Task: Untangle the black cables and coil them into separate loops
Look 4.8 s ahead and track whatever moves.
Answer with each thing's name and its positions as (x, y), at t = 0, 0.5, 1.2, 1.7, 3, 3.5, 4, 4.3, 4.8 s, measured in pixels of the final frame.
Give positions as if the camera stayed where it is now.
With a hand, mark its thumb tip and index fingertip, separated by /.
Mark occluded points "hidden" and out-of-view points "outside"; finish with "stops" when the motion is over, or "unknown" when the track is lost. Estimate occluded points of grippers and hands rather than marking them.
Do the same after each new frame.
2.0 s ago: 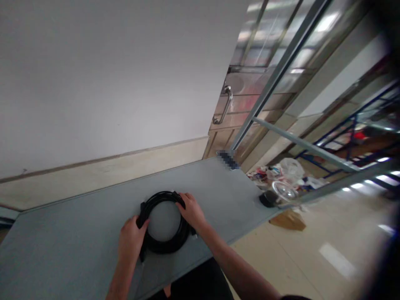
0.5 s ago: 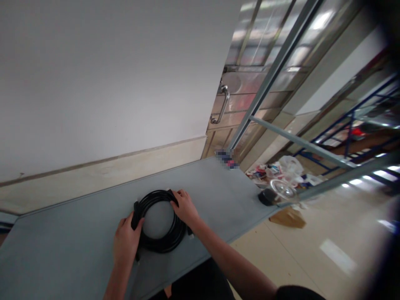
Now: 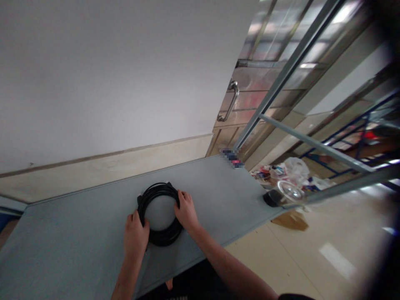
bundle of coiled black cables: (161, 214) (158, 212) (158, 211) (156, 206) (150, 190) (151, 189) (153, 188) (154, 190) (160, 193)
left hand: (144, 216)/(139, 210) (150, 223)/(138, 209) (161, 238)/(153, 222) (159, 231)/(150, 216) (152, 212)/(139, 198) (134, 208)/(129, 201) (136, 189)/(133, 180) (139, 191)/(134, 182) (148, 198)/(142, 185)
right hand: (178, 203)/(176, 190) (176, 211)/(180, 192) (171, 240)/(173, 207) (169, 232)/(170, 204) (160, 212)/(165, 187) (169, 193)/(171, 181) (165, 188)/(170, 175) (168, 189)/(171, 175) (175, 194)/(179, 179)

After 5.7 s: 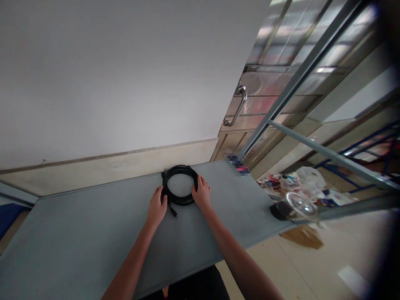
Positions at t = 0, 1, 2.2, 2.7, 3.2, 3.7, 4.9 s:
single black cable: hidden hidden (168, 197) (171, 221) (169, 215) (171, 238) (184, 218)
left hand: (166, 195)/(164, 185) (159, 224)/(161, 212) (150, 215)/(151, 203) (138, 226)/(141, 223) (137, 225)/(142, 217) (141, 248)/(149, 243) (105, 245)/(96, 256)
right hand: (195, 185)/(199, 174) (190, 174)/(192, 168) (184, 173)/(182, 180) (187, 203)/(185, 198) (173, 194)/(169, 187) (160, 241)/(154, 242) (197, 199)/(200, 201)

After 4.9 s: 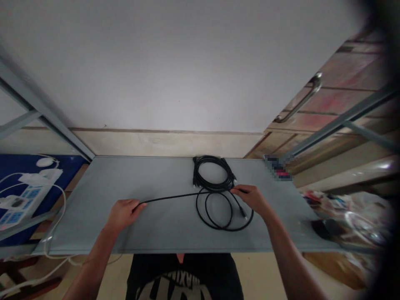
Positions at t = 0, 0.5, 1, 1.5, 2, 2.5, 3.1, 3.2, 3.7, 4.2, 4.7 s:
single black cable: (216, 204) (209, 202) (195, 210) (193, 206) (191, 197) (187, 196) (191, 205) (191, 205) (187, 198) (189, 190) (191, 186)
left hand: (144, 205)/(136, 211) (145, 204)/(147, 198) (161, 195)/(160, 197) (166, 176)/(168, 179) (136, 177)/(136, 179) (133, 182)/(134, 183) (142, 196)/(145, 198) (144, 197)/(146, 200) (178, 186)/(177, 169) (173, 165)/(165, 174) (148, 162)/(143, 171)
right hand: (232, 190)/(233, 193) (233, 191)/(228, 187) (215, 193)/(210, 190) (203, 192)/(200, 190) (217, 196)/(215, 196) (220, 193)/(217, 193) (217, 196)/(210, 207) (219, 193)/(210, 195) (204, 185)/(200, 191) (217, 187)/(221, 196) (239, 191)/(240, 200)

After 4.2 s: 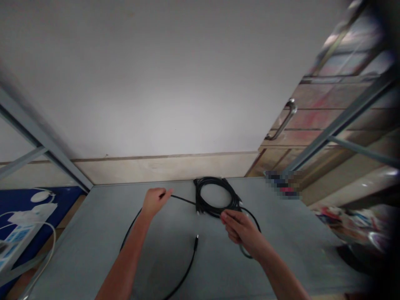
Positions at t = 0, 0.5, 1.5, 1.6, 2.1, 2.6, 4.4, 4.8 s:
single black cable: (191, 218) (193, 214) (183, 209) (183, 211) (178, 217) (187, 209) (164, 202) (159, 214)
left hand: (173, 191)/(164, 202) (147, 189)/(141, 199) (181, 217)/(174, 209) (182, 225)/(178, 212) (225, 236)/(221, 217) (179, 189)/(169, 198) (176, 203)/(168, 214) (175, 202)/(171, 210)
right hand: (220, 213)/(225, 224) (244, 216)/(247, 226) (247, 200)/(239, 200) (244, 204)/(234, 200) (218, 220)/(214, 228) (252, 228)/(254, 240) unknown

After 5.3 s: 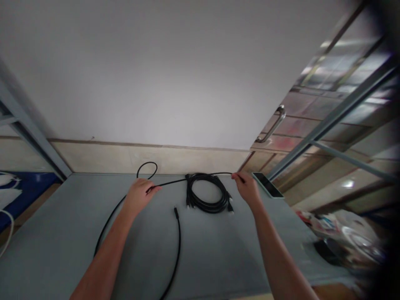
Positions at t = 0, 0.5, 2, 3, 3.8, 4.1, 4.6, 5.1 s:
single black cable: (156, 196) (160, 189) (163, 205) (168, 219) (165, 202) (169, 195) (188, 228) (190, 228)
left hand: (161, 188)/(154, 191) (147, 181)/(146, 181) (185, 195)/(186, 214) (176, 188)/(175, 189) (174, 158)/(176, 159) (173, 151)/(175, 151) (180, 182)/(184, 181) (180, 184)/(179, 188)
right hand: (233, 175)/(232, 178) (257, 169)/(252, 177) (201, 194)/(191, 197) (196, 255)/(187, 232) (206, 187)/(203, 186) (189, 195)/(190, 185) (204, 211)/(201, 199) (193, 175)/(193, 176)

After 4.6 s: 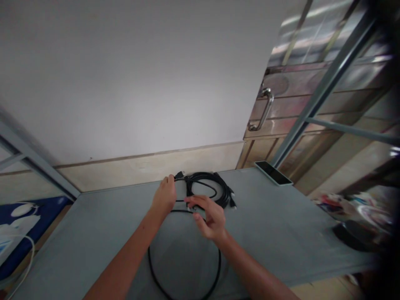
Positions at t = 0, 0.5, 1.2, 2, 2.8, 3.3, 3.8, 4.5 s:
single black cable: (182, 229) (186, 229) (181, 209) (181, 238) (183, 210) (183, 226) (180, 215) (181, 203)
left hand: (174, 185)/(179, 184) (173, 187)/(173, 191) (165, 188)/(170, 188) (173, 198)/(176, 204) (164, 193)/(167, 186) (170, 201)/(174, 193) (165, 195)/(169, 195) (162, 187)/(166, 189)
right hand: (193, 209)/(189, 198) (183, 176)/(185, 177) (194, 184)/(192, 185) (184, 198)/(180, 198) (199, 184)/(196, 179) (187, 196)/(187, 199) (200, 180)/(200, 184) (202, 179)/(200, 182)

